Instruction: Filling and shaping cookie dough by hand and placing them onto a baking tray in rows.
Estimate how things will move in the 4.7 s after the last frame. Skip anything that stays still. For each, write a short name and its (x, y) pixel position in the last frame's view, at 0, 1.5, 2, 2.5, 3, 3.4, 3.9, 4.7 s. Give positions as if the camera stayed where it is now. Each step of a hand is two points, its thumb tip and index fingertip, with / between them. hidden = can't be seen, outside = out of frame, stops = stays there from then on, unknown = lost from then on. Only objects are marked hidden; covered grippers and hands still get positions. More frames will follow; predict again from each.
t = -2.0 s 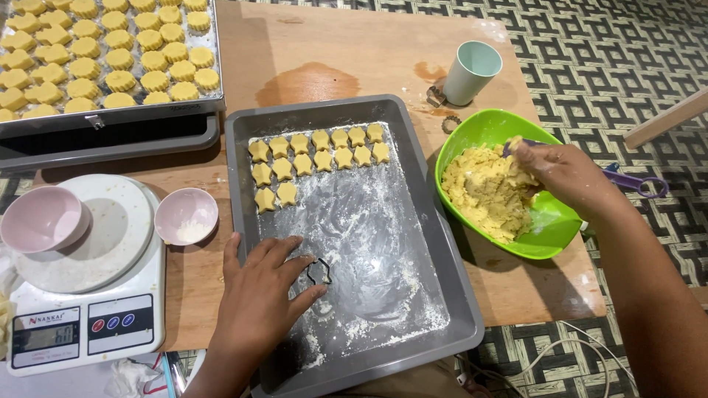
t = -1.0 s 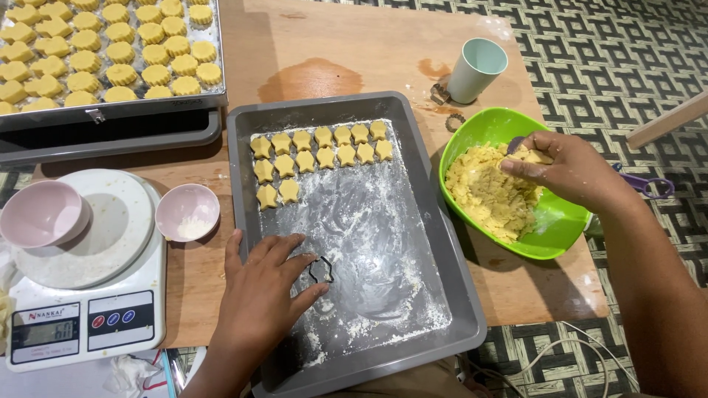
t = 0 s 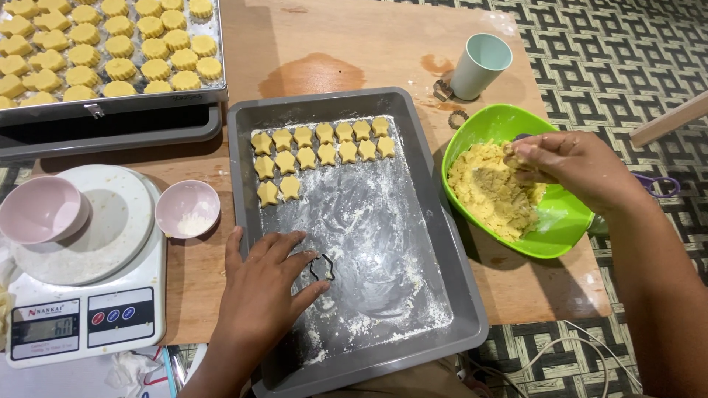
small lump of yellow cookie dough: (515, 158) (379, 247) (385, 230) (380, 249) (385, 226) (382, 237) (386, 257) (375, 256)
right hand: (524, 150)/(510, 152) (384, 255)/(371, 240) (397, 238)/(376, 223) (381, 255)/(381, 243) (389, 235)/(376, 225) (383, 241)/(380, 233) (383, 265)/(369, 246) (387, 242)/(372, 230)

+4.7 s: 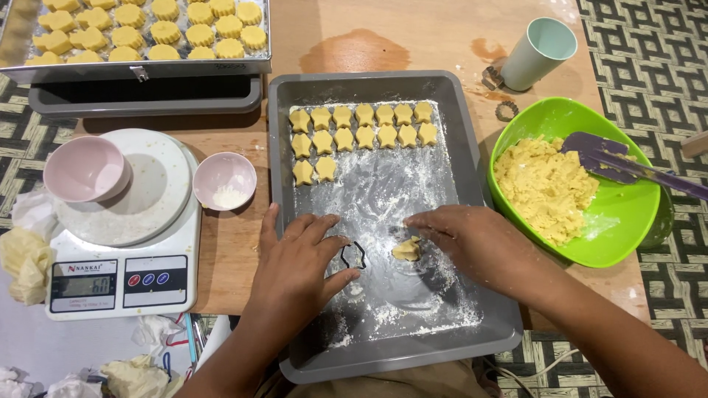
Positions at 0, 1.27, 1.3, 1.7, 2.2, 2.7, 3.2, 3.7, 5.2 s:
small lump of yellow cookie dough: (406, 250) hidden hidden (349, 263) (356, 255) stops
right hand: (420, 237)/(405, 223) (368, 257)/(349, 247) (369, 259)/(348, 249) (362, 259)/(350, 253) (355, 264)/(355, 243) (361, 265)/(353, 252) (360, 259)/(356, 247) (397, 262)/(374, 241) (393, 265)/(360, 246)

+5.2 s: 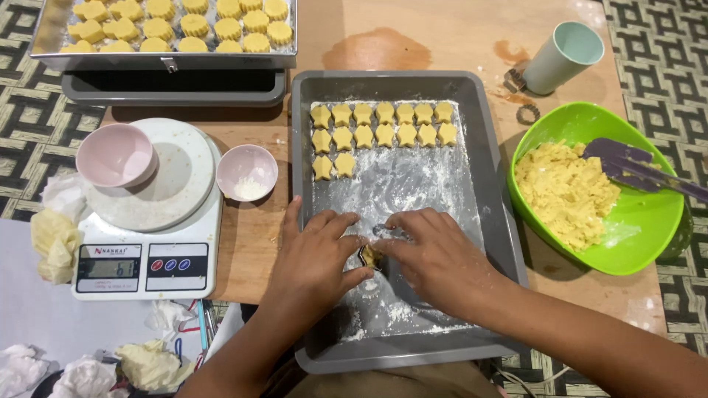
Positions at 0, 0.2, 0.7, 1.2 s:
right hand: (408, 265)/(377, 244) (399, 264)/(369, 247) (422, 267)/(374, 252) (426, 260)/(381, 238)

